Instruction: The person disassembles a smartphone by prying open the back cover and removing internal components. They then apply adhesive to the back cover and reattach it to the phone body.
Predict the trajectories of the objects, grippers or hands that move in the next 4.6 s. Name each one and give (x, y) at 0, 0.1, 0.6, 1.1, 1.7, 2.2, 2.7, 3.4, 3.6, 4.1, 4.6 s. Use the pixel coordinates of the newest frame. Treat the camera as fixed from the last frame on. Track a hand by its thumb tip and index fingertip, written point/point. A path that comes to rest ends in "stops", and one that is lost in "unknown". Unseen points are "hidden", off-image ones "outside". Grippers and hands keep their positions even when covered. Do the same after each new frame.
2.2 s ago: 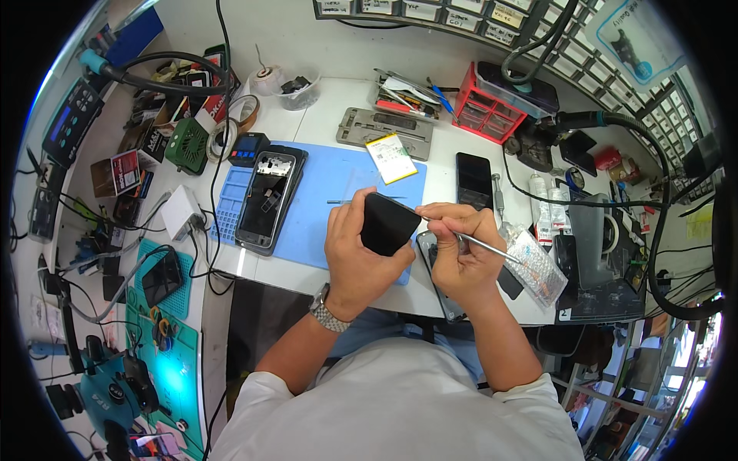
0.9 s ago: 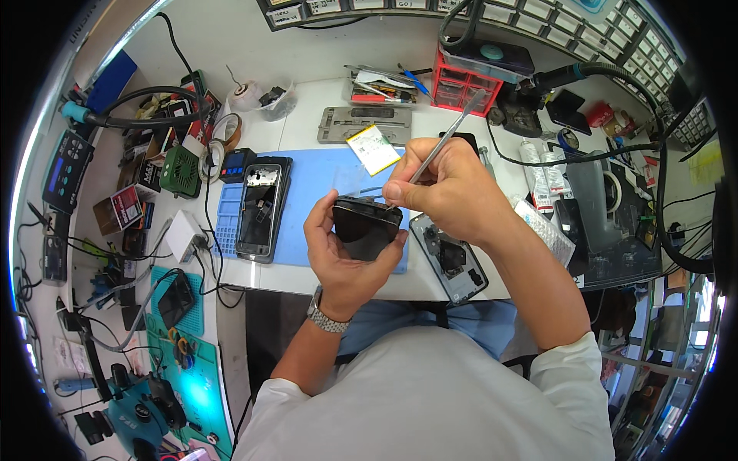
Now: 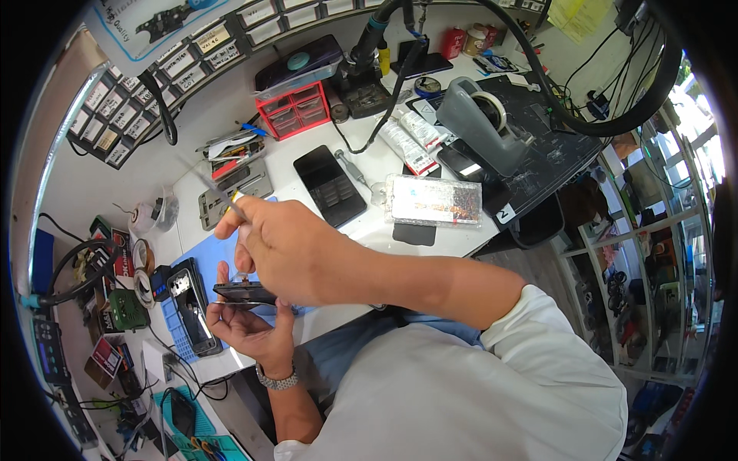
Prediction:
black smartphone with loose screen: (246, 294) (241, 293) (263, 280) (270, 311) (275, 310) (278, 306) (284, 305) (288, 319) stops
thin metal pry tool: (225, 198) (217, 275) (284, 317) (346, 248) (330, 277) (337, 271) (331, 252) stops
left hand: (287, 298)/(218, 296) (299, 304)/(228, 296) (258, 313)/(250, 294) (300, 318)/(254, 294) (307, 318)/(257, 297) (314, 317)/(258, 297) (315, 326)/(260, 295) (314, 340)/(259, 307) stops
right hand: (236, 249)/(241, 265) (249, 279)/(240, 271) (297, 301)/(280, 282) (326, 265)/(318, 282) (304, 294)/(308, 285) (302, 289)/(310, 284) (300, 273)/(314, 272) (301, 269)/(311, 267) stops

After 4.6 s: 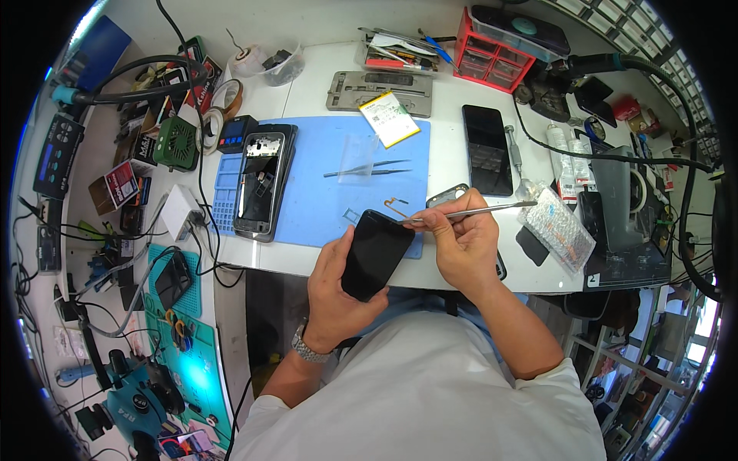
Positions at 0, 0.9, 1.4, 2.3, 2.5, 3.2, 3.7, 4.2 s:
thin metal pry tool: (470, 212) (467, 211) (466, 217) (457, 223) (446, 239) (472, 213) stops
right hand: (426, 211)/(437, 211) (418, 213)/(427, 215) (416, 216)/(424, 216) (402, 220)/(409, 221) (396, 224)/(403, 225) (420, 211)/(431, 216) (418, 215)/(430, 220) (413, 216)/(427, 223)

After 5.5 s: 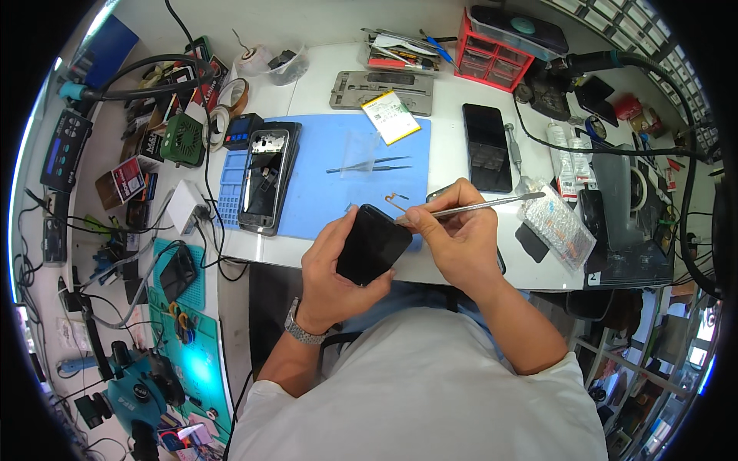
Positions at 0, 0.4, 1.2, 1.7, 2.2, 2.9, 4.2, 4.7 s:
black smartphone with loose screen: (374, 244) (399, 242) (401, 251) (400, 250) (399, 248) (390, 247) stops
thin metal pry tool: (469, 207) (501, 215) (494, 238) (492, 245) (491, 247) (485, 220) (479, 214) (480, 228)
left hand: (385, 270)/(359, 204) (410, 275)/(394, 203) (405, 273)/(394, 213) (404, 274)/(390, 212) (404, 274)/(389, 210) (398, 269)/(377, 210) stops
right hand: (412, 212)/(428, 213) (444, 215)/(459, 213) (437, 231)/(458, 237) (436, 232)/(453, 239) (433, 230)/(445, 235) (437, 221)/(455, 215) (428, 220)/(439, 221) (426, 229)/(439, 226)

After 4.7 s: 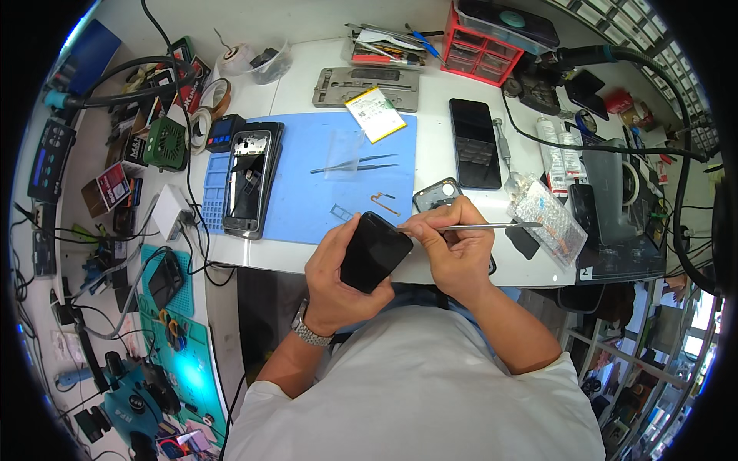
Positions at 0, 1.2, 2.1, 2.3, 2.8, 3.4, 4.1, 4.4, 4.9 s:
black smartphone with loose screen: (376, 252) (376, 251) (377, 250) (376, 250) (375, 251) (373, 257) (367, 249) (354, 249) (350, 248)
thin metal pry tool: (469, 227) (466, 233) (465, 227) (461, 233) (458, 211) (449, 199) (495, 167) (489, 160) (484, 144)
intact dark smartphone: (475, 143) (475, 143) (475, 143) (475, 143) (475, 143) (475, 143) (475, 143) (472, 133) (467, 129)
silver screwdriver: (503, 143) (503, 143) (503, 143) (503, 143) (503, 143) (503, 143) (503, 143) (503, 143) (516, 128)
left hand: (383, 273)/(360, 211) (383, 274)/(363, 213) (383, 270)/(361, 211) (383, 269)/(361, 210) (382, 272)/(360, 211) (380, 276)/(358, 217) (387, 273)/(350, 208) (376, 273)/(334, 208) (372, 274)/(327, 209)
right hand: (413, 229)/(426, 226) (414, 228)/(430, 227) (406, 223)/(421, 226) (403, 224)/(416, 229) (394, 214)/(409, 216) (389, 218)/(408, 218) (480, 158)/(481, 164) (445, 155)/(487, 153) (451, 149)/(486, 143)

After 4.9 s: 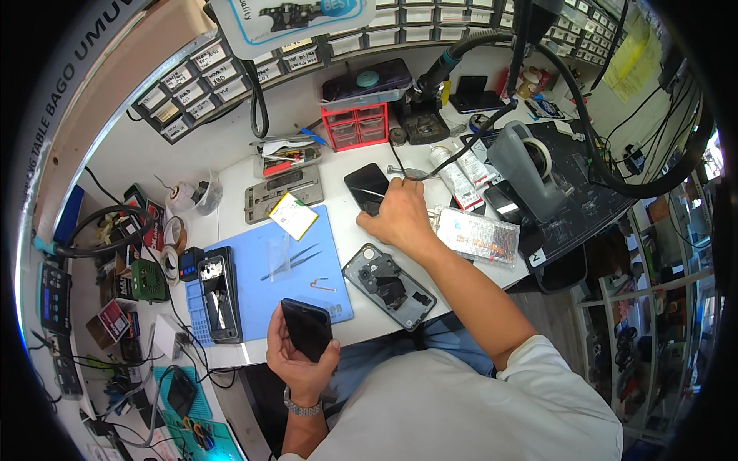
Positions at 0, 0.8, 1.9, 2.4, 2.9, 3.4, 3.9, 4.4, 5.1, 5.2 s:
black smartphone with loose screen: (307, 328) (302, 331) (284, 316) (286, 313) (277, 316) (285, 302) (294, 296) stops
thin metal pry tool: (392, 198) (394, 197) (395, 194) (395, 191) (388, 194) (356, 260) (367, 261) (346, 247) stops
left hand: (332, 343)/(280, 305) (328, 344)/(274, 306) (305, 322)/(240, 299) (306, 319)/(242, 296) (300, 322)/(234, 302) (316, 304)/(248, 286) (327, 299)/(257, 277) stops
right hand: (365, 216)/(395, 196) (366, 215)/(395, 189) (361, 215)/(395, 192) (362, 212)/(391, 188) (362, 219)/(386, 181) (337, 277)/(324, 263) (335, 271)/(341, 258) (314, 264)/(323, 248) stops

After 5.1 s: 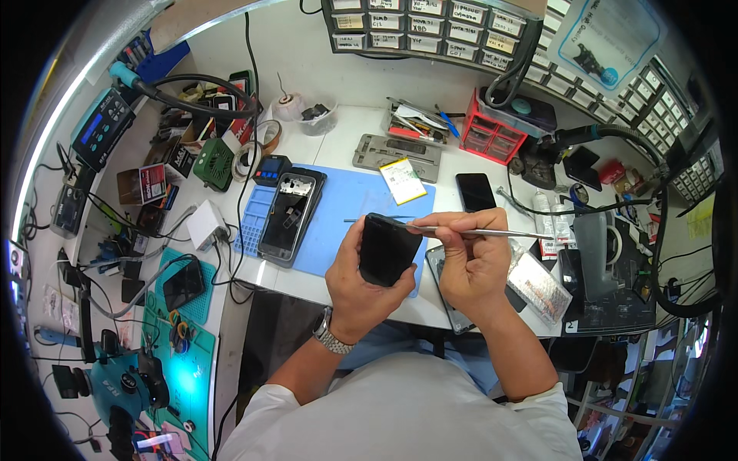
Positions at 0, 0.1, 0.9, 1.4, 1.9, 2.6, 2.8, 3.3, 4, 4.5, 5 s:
black smartphone with loose screen: (389, 249) (389, 249) (388, 246) (386, 249) (387, 252) (387, 251) (386, 252) (389, 247) (367, 270) (398, 281) (408, 287)
thin metal pry tool: (479, 232) (479, 232) (473, 229) (467, 221) (463, 207) (472, 240) (468, 254) (457, 202) (384, 228) (453, 231) (475, 229)
left hand: (411, 267)/(366, 214) (411, 269)/(366, 216) (409, 265)/(364, 211) (409, 270)/(365, 213) (406, 270)/(365, 214) (408, 266)/(368, 216) (408, 266)/(369, 218) (408, 267)/(367, 219) (309, 276)/(350, 231) (350, 242)/(413, 235) (361, 258)/(417, 232)
right hand: (440, 228)/(456, 221) (440, 230)/(457, 223) (432, 225)/(447, 217) (433, 221)/(442, 213) (436, 208)/(444, 204) (430, 244)/(438, 230) (427, 259)/(433, 241) (442, 228)/(439, 212) (398, 251)/(404, 242) (438, 254)/(437, 249) (451, 254)/(449, 254)

